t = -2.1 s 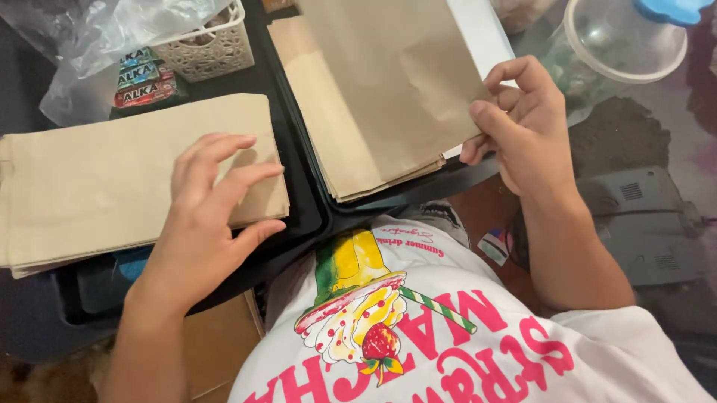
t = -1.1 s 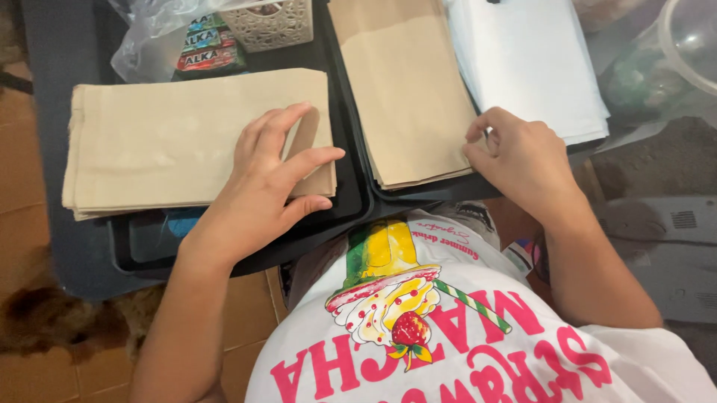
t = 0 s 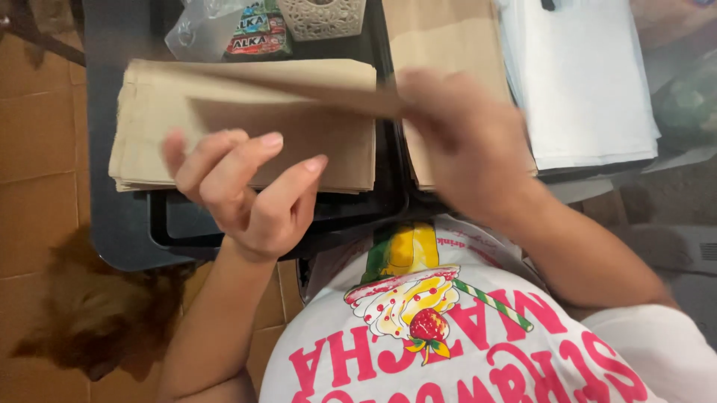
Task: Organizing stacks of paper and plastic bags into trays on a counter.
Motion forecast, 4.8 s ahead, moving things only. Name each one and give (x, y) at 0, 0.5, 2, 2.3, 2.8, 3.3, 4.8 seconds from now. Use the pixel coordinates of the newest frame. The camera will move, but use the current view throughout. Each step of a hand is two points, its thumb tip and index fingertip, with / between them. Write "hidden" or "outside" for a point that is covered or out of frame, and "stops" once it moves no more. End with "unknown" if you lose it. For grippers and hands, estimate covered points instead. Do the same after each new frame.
brown paper bag: (274, 87) (516, 79) (458, 82) (458, 82) (458, 82) (458, 82) hidden
brown paper bag: (241, 121) (241, 121) (241, 121) (241, 121) (242, 125) (241, 125) (458, 84)
left hand: (308, 160)/(321, 168) (381, 193)/(371, 169) (364, 198)/(367, 175) (370, 198)/(364, 181) (356, 168)/(351, 145) (360, 188)/(354, 143) (375, 193)/(373, 172)
right hand: (428, 118)/(410, 87) (592, 122)/(571, 98) (482, 188)/(492, 135) (427, 202)/(411, 179) (417, 208)/(411, 171) (366, 166)/(372, 164) (527, 160)/(509, 153)

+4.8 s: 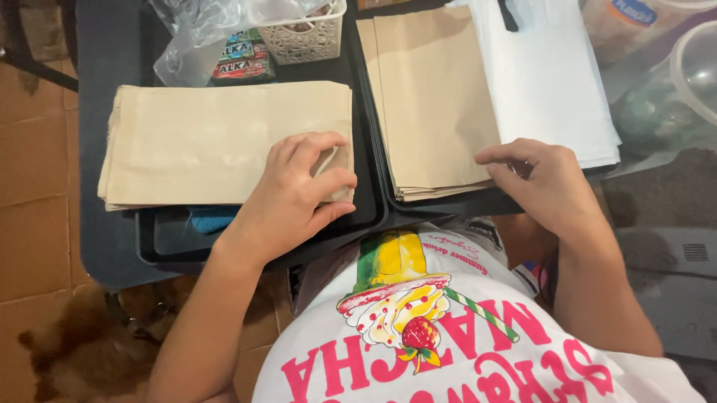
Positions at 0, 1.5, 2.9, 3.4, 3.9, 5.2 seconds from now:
brown paper bag: (227, 143) (221, 146) (432, 99) (430, 96) (430, 96) hidden
brown paper bag: hidden hidden (230, 140) (230, 140) (240, 136) (443, 94)
left hand: (353, 203)/(349, 183) (346, 209)/(325, 184) (351, 216)/(349, 179) (354, 213)/(345, 177) (337, 207)/(317, 201) (352, 207)/(358, 176)
right hand: (496, 168)/(479, 161) (346, 182)/(342, 160) (486, 181)/(479, 163) (457, 179)/(459, 136) (336, 177)/(337, 167) (477, 174)/(488, 149)

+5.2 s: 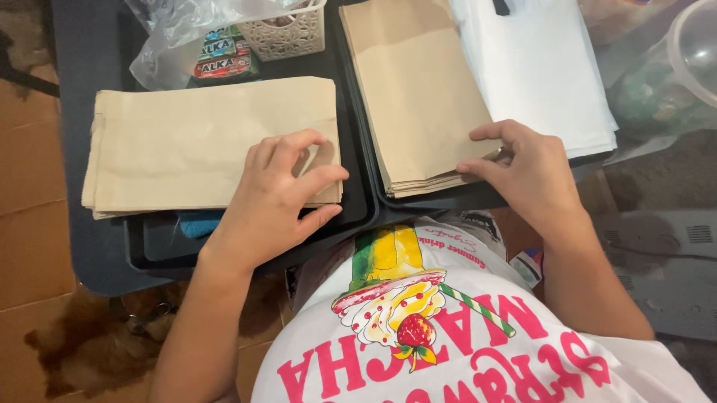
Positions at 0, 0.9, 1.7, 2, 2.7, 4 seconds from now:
brown paper bag: (420, 90) (395, 101) (395, 101) (395, 101) hidden hidden
brown paper bag: (213, 146) (207, 145) (546, 35) (505, 55) (400, 101) (400, 101)
brown paper bag: hidden hidden (199, 150) (199, 150) (199, 150) (501, 64)
left hand: (335, 207)/(339, 177) (321, 184)/(317, 170) (337, 195)/(317, 161) (332, 198)/(335, 187) (341, 208)/(329, 182) (336, 192)/(332, 188)
right hand: (463, 168)/(474, 142) (420, 175)/(426, 161) (620, 112)/(671, 86) (578, 119)/(608, 87) (464, 154)/(466, 149) (530, 128)/(548, 130)

